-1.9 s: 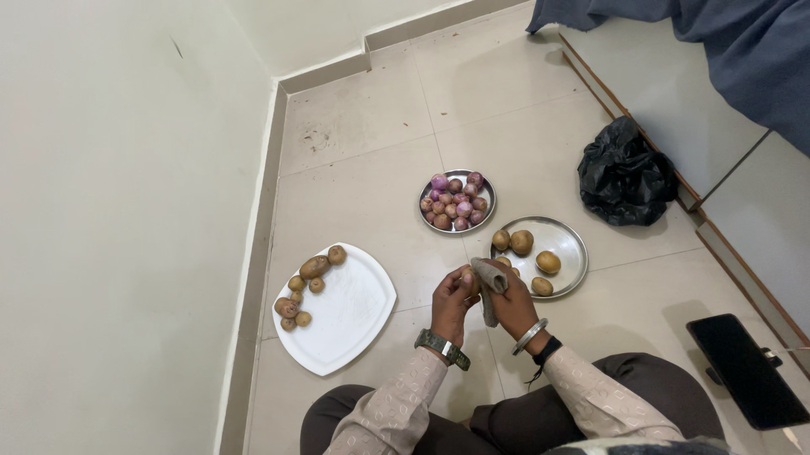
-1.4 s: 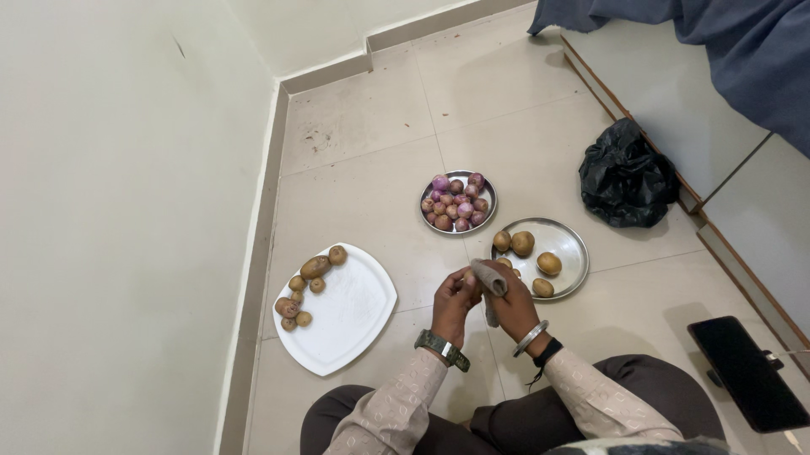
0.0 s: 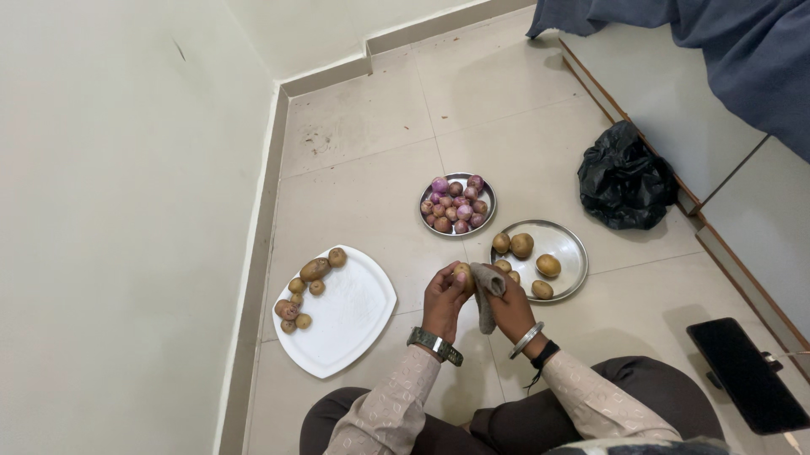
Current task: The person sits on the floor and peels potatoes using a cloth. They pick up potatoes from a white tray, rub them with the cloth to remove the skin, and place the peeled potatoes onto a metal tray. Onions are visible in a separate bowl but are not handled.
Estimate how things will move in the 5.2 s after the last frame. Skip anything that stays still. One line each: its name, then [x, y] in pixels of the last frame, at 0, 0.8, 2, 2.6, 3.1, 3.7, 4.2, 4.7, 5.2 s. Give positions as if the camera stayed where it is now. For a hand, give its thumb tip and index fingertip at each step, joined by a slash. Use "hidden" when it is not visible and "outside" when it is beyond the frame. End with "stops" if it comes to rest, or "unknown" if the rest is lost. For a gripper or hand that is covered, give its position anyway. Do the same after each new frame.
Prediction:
grey cloth: [487, 287] [494, 277] [495, 284] [493, 284] [493, 285] [485, 288] [491, 284] [496, 281] [502, 276]
brown potato: [463, 274] [479, 284] [476, 280] [471, 276] [470, 278] [456, 273] [466, 274] [473, 277] [483, 282]
left hand: [462, 274]/[460, 263] [482, 287]/[479, 274] [476, 281]/[474, 268] [467, 274]/[467, 263] [469, 276]/[464, 266] [456, 271]/[453, 262] [460, 271]/[460, 264] [473, 277]/[466, 266] [480, 282]/[474, 277]
right hand: [486, 287]/[482, 268] [495, 284]/[489, 263] [493, 279]/[489, 268] [491, 278]/[487, 266] [491, 279]/[489, 266] [485, 291]/[477, 269] [490, 280]/[487, 268] [493, 276]/[487, 266] [500, 272]/[495, 263]

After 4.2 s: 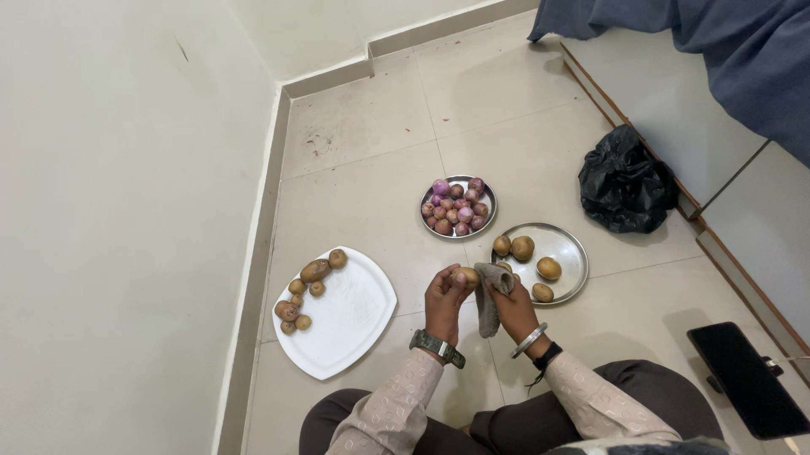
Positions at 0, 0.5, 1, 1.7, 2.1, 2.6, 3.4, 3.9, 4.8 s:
brown potato: [466, 277] [473, 280] [483, 285] [468, 275] [479, 281] [482, 283] [468, 286] stops
left hand: [461, 274]/[460, 266] [473, 280]/[466, 269] [481, 285]/[474, 280] [467, 276]/[468, 266] [479, 282]/[478, 268] [484, 288]/[481, 268] [458, 273]/[471, 264] [462, 283]/[476, 268] [462, 286]/[478, 267]

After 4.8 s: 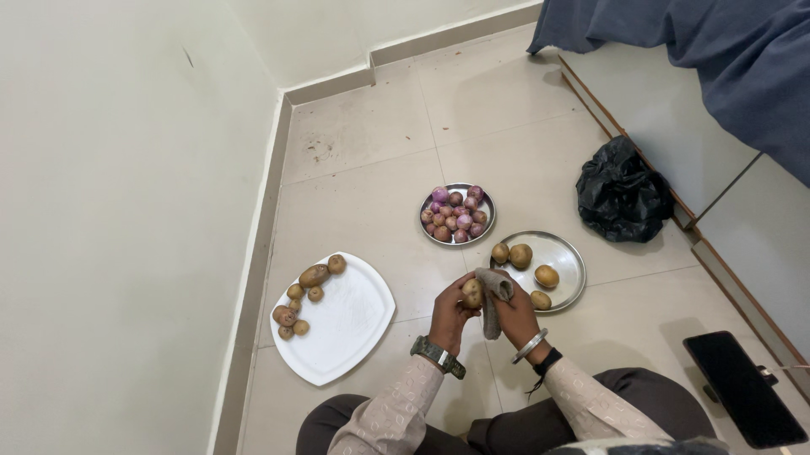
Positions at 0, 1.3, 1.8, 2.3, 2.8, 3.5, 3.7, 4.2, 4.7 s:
grey cloth: [494, 291] [490, 291] [494, 289] [495, 289] [477, 300] [485, 298] stops
brown potato: [472, 293] [477, 294] [476, 294] [474, 294] [463, 301] [453, 294] stops
left hand: [462, 293]/[477, 274] [473, 298]/[471, 272] [471, 295]/[470, 272] [465, 293]/[477, 280] [450, 285]/[469, 278] [458, 282]/[447, 281] stops
right hand: [492, 291]/[487, 270] [495, 298]/[484, 274] [495, 295]/[488, 271] [492, 293]/[487, 273] [484, 308]/[473, 285] [487, 303]/[479, 280] [484, 296]/[479, 277] stops

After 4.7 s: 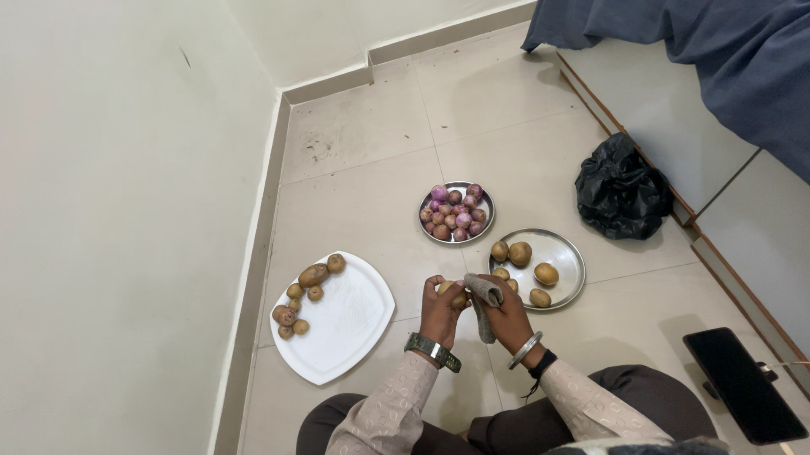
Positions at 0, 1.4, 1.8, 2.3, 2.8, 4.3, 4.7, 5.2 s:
brown potato: [452, 294] [452, 294] [454, 295] [452, 295] [464, 303] [459, 304] [459, 302] [467, 312]
left hand: [459, 282]/[445, 279] [459, 282]/[444, 279] [459, 282]/[445, 279] [459, 281]/[445, 280] [455, 279]/[456, 282] [440, 274]/[458, 287] [441, 272]/[464, 287] [453, 272]/[465, 276]

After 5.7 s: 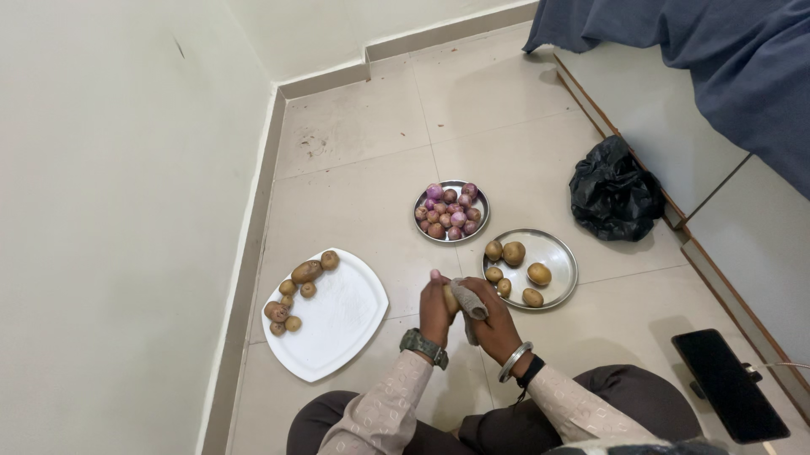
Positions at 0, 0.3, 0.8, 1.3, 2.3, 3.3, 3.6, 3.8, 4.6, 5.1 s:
grey cloth: [468, 302] [464, 303] [464, 301] [463, 302] [460, 311] [455, 314] [471, 299] [457, 316] [470, 301] [470, 296]
brown potato: [451, 300] [441, 291] [445, 296] [447, 297] hidden hidden [463, 312] stops
left hand: [432, 271]/[453, 286] [425, 270]/[441, 281] [425, 277]/[453, 287] [429, 282]/[455, 288] [441, 291]/[464, 295] [448, 295]/[465, 296] [446, 290]/[466, 305] [442, 292]/[463, 302] [447, 292]/[466, 305] [453, 292]/[471, 307]
right hand: [472, 308]/[461, 283] [470, 307]/[456, 282] [469, 311]/[457, 283] [466, 313]/[456, 283] [467, 322]/[453, 294] [465, 327]/[448, 299] [481, 310]/[463, 282] [466, 331]/[450, 300] [477, 310]/[466, 285] [479, 310]/[462, 284]

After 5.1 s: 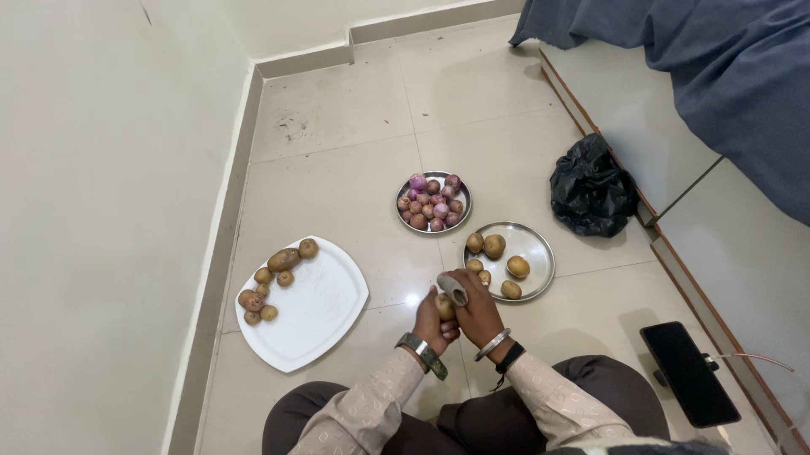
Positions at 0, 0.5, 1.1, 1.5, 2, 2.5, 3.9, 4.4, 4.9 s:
grey cloth: [452, 288] [455, 290] [446, 304] [455, 292] [457, 292] [459, 293] [513, 281] [491, 284] [488, 285]
brown potato: [444, 306] [446, 306] [450, 308] [453, 310] [456, 313] [448, 302] [485, 269] [485, 269] hidden
left hand: [433, 283]/[450, 299] [437, 282]/[451, 301] [444, 292]/[456, 303] [442, 288]/[457, 304] [450, 292]/[460, 311] [426, 275]/[442, 308] [410, 267]/[420, 268] [289, 263]/[293, 261] [323, 254]/[301, 239]
right hand: [460, 302]/[444, 276] [459, 297]/[446, 276] [451, 309]/[439, 287] [463, 304]/[446, 279] [461, 302]/[447, 278] [442, 308]/[440, 289] [516, 262]/[521, 260] [491, 267]/[494, 263] [486, 268]/[488, 266]

